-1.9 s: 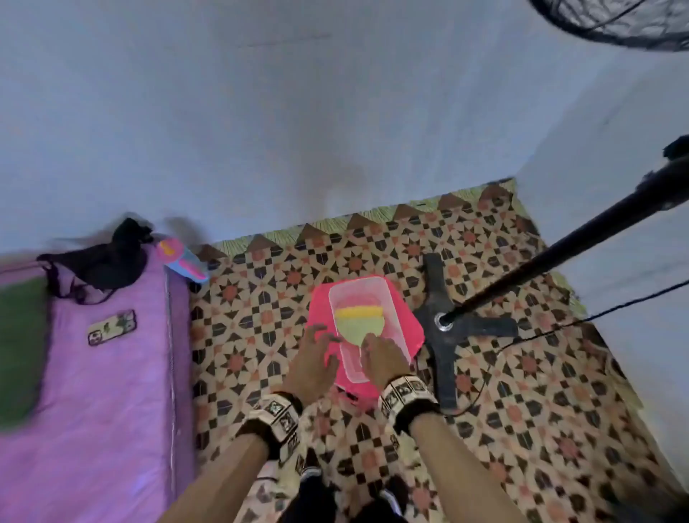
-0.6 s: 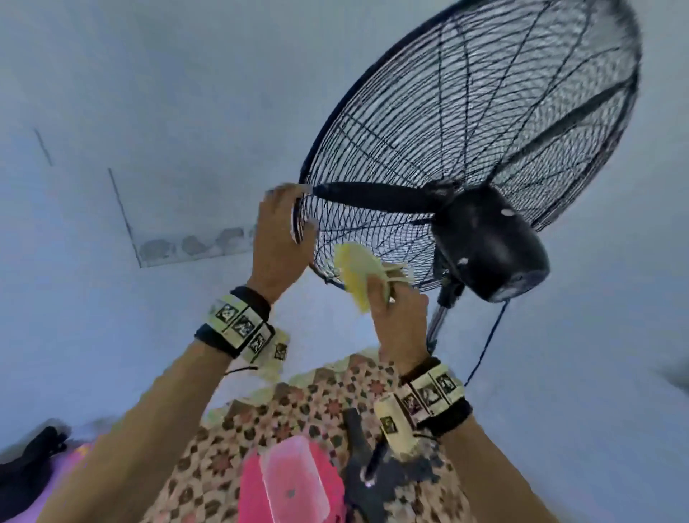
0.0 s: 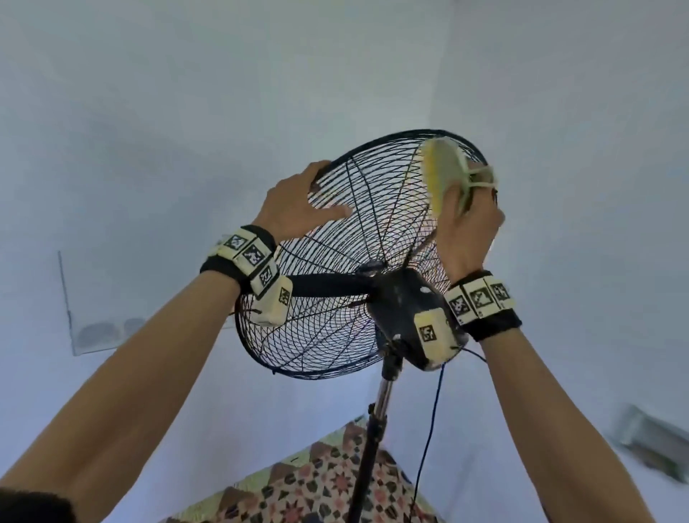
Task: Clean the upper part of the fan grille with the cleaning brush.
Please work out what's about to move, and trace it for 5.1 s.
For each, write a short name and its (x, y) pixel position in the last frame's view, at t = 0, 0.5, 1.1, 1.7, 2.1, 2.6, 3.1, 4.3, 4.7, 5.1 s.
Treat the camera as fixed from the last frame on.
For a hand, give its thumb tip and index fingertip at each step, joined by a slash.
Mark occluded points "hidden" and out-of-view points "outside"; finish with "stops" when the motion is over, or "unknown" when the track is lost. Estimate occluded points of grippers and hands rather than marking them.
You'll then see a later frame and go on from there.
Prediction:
pale green cleaning brush with yellow bristles: (447, 175) (397, 142) (449, 113) (408, 157) (437, 164) (396, 164) (380, 184) (388, 216) (396, 217) (387, 218)
left hand: (353, 209)/(329, 165) (375, 211)/(344, 163) (374, 211)/(336, 169) (371, 210)/(333, 169) (374, 210)/(339, 164) (366, 201)/(348, 160) (367, 213)/(341, 147) (363, 215)/(335, 150) stops
right hand: (462, 183)/(465, 171) (414, 144)/(416, 127) (457, 129)/(453, 96) (404, 186)/(401, 179) (443, 176)/(438, 163) (400, 196)/(405, 150) (391, 213)/(397, 176) (390, 242)/(398, 217) (394, 242)/(405, 219) (393, 246)/(402, 222)

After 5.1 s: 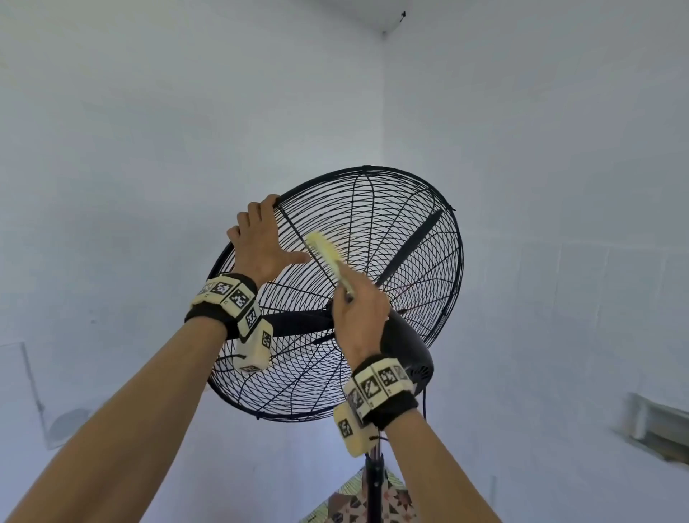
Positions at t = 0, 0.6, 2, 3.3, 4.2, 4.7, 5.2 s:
pale green cleaning brush with yellow bristles: (326, 257) (351, 269) (372, 275) (377, 290) (341, 317) (320, 223) (269, 200)
left hand: (309, 257)/(270, 200) (306, 260)/(267, 202) (311, 259)/(272, 201) (310, 261)/(271, 203) (306, 261)/(265, 204) (303, 262)/(257, 208) (299, 265)/(252, 218)
right hand: (338, 283)/(342, 258) (356, 297)/(362, 273) (377, 301)/(381, 282) (381, 300)/(394, 287) (359, 313)/(365, 302) (336, 228)/(357, 208) (270, 174)/(276, 171)

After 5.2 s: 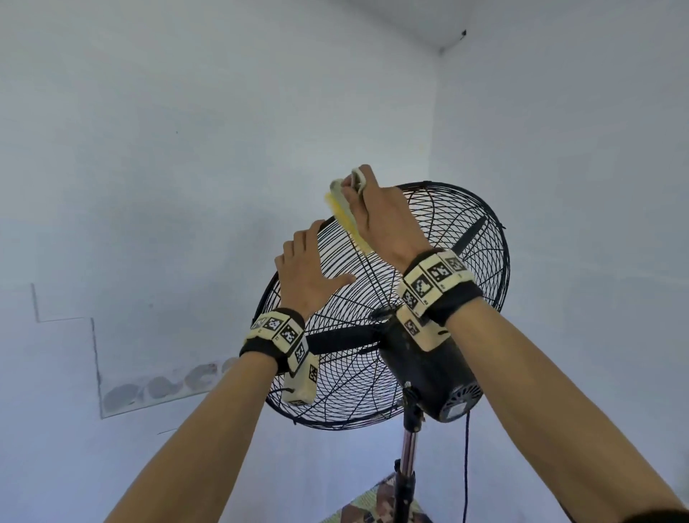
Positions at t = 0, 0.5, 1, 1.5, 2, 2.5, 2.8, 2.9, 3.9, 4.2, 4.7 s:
pale green cleaning brush with yellow bristles: (346, 209) (358, 227) (360, 225) (369, 238) (371, 258) (377, 286) (384, 290) (383, 294) (404, 322) (395, 315) (393, 312)
right hand: (351, 186)/(354, 183) (350, 181)/(359, 194) (361, 196)/(368, 199) (386, 267)/(390, 231) (386, 293)/(389, 254) (390, 319)/(391, 279) (402, 323)/(403, 289) (400, 332)/(399, 292) (415, 323)/(422, 302) (411, 315)/(416, 302) (403, 337)/(406, 328)

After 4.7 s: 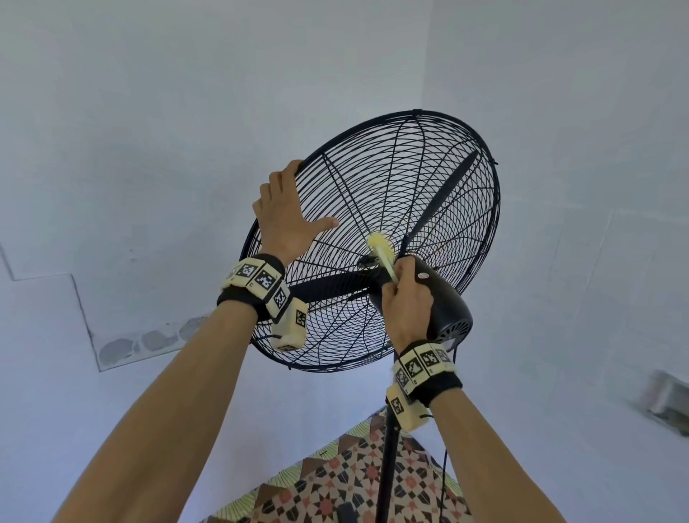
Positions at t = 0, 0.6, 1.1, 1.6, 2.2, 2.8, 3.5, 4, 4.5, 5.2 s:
pale green cleaning brush with yellow bristles: (383, 254) (376, 230) (382, 246) (383, 249) (348, 182) (323, 140) (234, 240) (262, 207) (325, 170) (265, 247)
left hand: (339, 218)/(297, 166) (338, 219)/(296, 166) (337, 219)/(295, 167) (341, 219)/(299, 165) (313, 245)/(270, 201) (304, 263)/(262, 222) (290, 268)/(270, 244) (299, 267)/(264, 236) (301, 267)/(259, 231) (302, 265)/(264, 235)
right hand: (394, 279)/(397, 270) (385, 254)/(385, 238) (393, 268)/(394, 253) (389, 270)/(392, 248) (366, 201)/(376, 186) (344, 173)/(331, 141) (278, 262)/(236, 234) (289, 230)/(267, 199) (334, 204)/(328, 170) (302, 268)/(278, 239)

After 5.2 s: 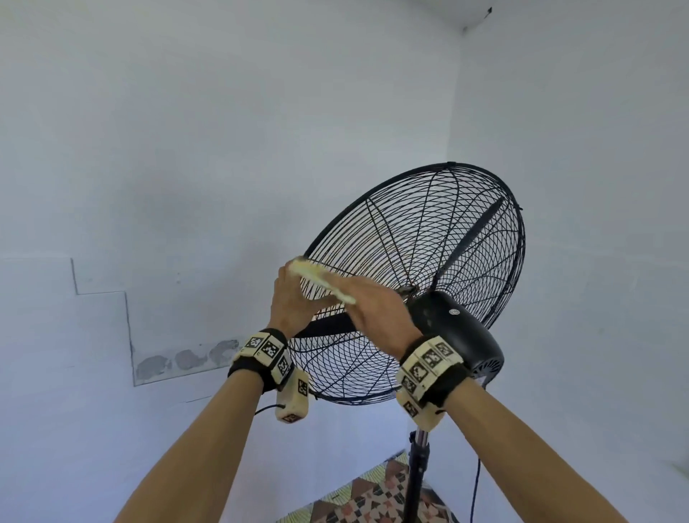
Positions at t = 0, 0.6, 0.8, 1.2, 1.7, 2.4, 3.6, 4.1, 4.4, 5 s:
pale green cleaning brush with yellow bristles: (315, 277) (390, 222) (330, 291) (345, 288) (345, 294) (400, 249) (410, 266) (419, 278) (408, 290) (393, 302)
left hand: (343, 295)/(308, 265) (342, 301)/(302, 261) (336, 304)/(303, 267) (338, 302)/(302, 263) (364, 230)/(350, 213) (358, 234)/(346, 216) (367, 245)/(342, 223) stops
right hand: (345, 298)/(328, 270) (397, 260)/(392, 237) (354, 330)/(338, 314) (360, 321)/(351, 287) (361, 323)/(352, 298) (401, 281)/(403, 260) (415, 298)/(414, 277) (420, 305)/(422, 286) (419, 319)/(415, 299) (399, 332)/(395, 310)

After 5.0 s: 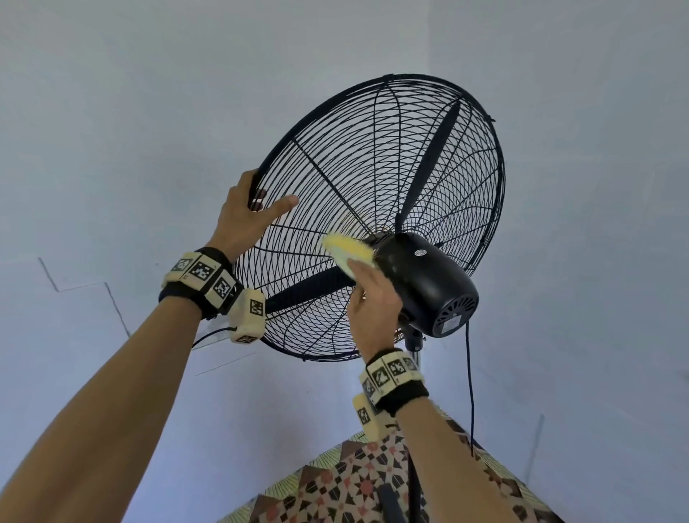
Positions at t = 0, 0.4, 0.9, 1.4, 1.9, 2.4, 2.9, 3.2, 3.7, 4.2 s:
pale green cleaning brush with yellow bristles: (349, 253) (352, 259) (346, 267) (360, 247) (402, 236) (369, 269) (365, 283) (353, 255) (192, 224) (234, 248)
left hand: (295, 195)/(269, 172) (294, 194)/(270, 174) (291, 196)/(268, 175) (296, 196)/(272, 174) (296, 199)/(270, 174) (293, 199)/(266, 175) (286, 207)/(258, 183) (281, 234)/(247, 207) (280, 277)/(246, 243) (281, 279)/(248, 243)
right hand: (359, 285)/(352, 262) (363, 290)/(354, 265) (367, 296)/(355, 271) (380, 279)/(370, 254) (405, 252)/(432, 222) (379, 276)/(387, 252) (377, 279)/(384, 257) (372, 241)/(382, 228) (194, 231)/(190, 213) (210, 222)/(217, 213)

